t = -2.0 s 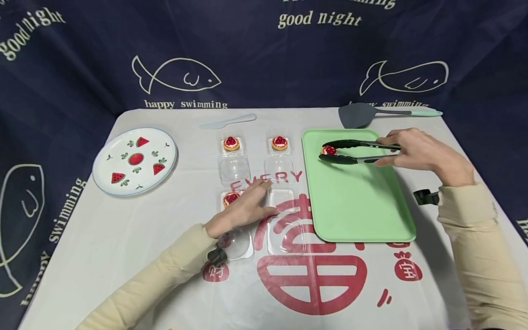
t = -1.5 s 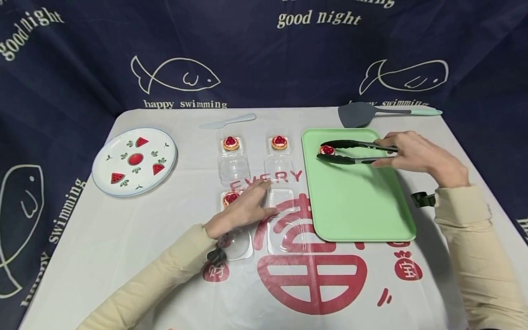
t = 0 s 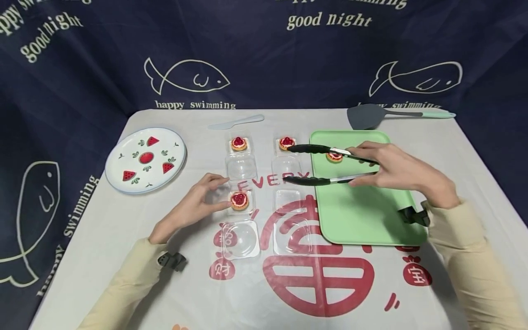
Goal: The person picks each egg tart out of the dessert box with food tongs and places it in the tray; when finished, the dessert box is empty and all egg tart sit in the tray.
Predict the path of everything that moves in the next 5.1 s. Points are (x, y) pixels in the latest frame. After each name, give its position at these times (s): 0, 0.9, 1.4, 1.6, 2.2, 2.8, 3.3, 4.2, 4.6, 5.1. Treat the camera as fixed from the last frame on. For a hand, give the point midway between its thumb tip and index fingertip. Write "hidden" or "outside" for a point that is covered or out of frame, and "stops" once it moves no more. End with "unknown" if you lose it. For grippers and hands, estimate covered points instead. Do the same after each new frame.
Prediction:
black-tipped metal food tongs: (334, 166) (268, 185) (267, 186) (265, 185) (271, 182) (327, 159) (383, 154) (403, 159) (403, 160) (410, 157)
egg tart with red berries: (239, 201) (239, 201) (239, 201) (239, 201) (243, 194) (290, 161) (344, 149) (371, 151) stops
right hand: (354, 167) (291, 183) (287, 186) (285, 188) (292, 185) (346, 160) (405, 158) (427, 164) (426, 165) (434, 163)

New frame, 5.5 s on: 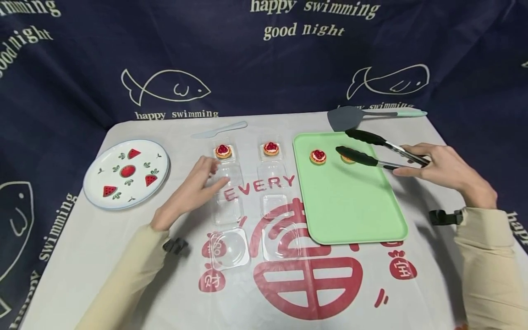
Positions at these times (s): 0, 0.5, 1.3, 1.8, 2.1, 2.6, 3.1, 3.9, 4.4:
black-tipped metal food tongs: (384, 154) (359, 149) (310, 140) (300, 139) (296, 138) (294, 139) (309, 139) (359, 179) (359, 185)
egg tart with red berries: (271, 148) (271, 148) (271, 148) (271, 148) (271, 148) (270, 147) (280, 142) (325, 180) (325, 186)
left hand: (228, 173) (263, 139) (269, 151) (268, 155) (268, 155) (268, 155) (268, 150) stops
right hand: (405, 158) (380, 154) (328, 141) (317, 138) (312, 136) (310, 139) (328, 140) (379, 182) (380, 189)

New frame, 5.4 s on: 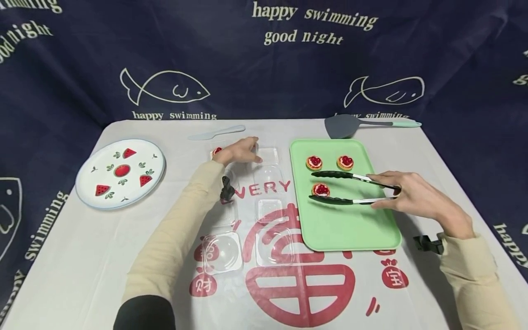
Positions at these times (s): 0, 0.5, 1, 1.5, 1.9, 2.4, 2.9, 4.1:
black-tipped metal food tongs: (356, 189) (352, 183) (327, 171) (279, 147) (253, 141) (244, 141) (239, 143) (303, 148)
egg tart with red berries: (218, 153) (218, 153) (218, 153) (218, 153) (218, 153) (218, 153) (219, 154) (271, 150)
left hand: (265, 154) (252, 136) (215, 144) (214, 152) stops
right hand: (375, 193) (371, 186) (346, 172) (299, 146) (270, 142) (259, 139) (253, 139) (323, 149)

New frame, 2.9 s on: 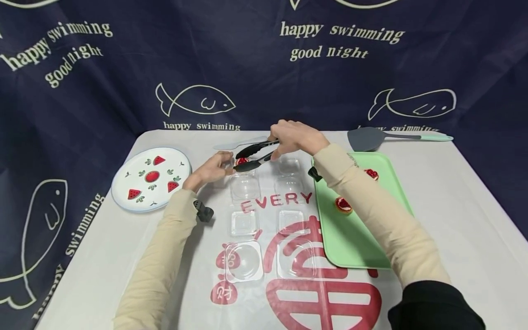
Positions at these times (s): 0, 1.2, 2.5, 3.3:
black-tipped metal food tongs: (262, 153) (326, 160) (416, 210) (448, 186)
egg tart with red berries: (242, 163) (293, 161) (375, 204) (375, 205)
right hand: (276, 150) (347, 162) (440, 217) (473, 192)

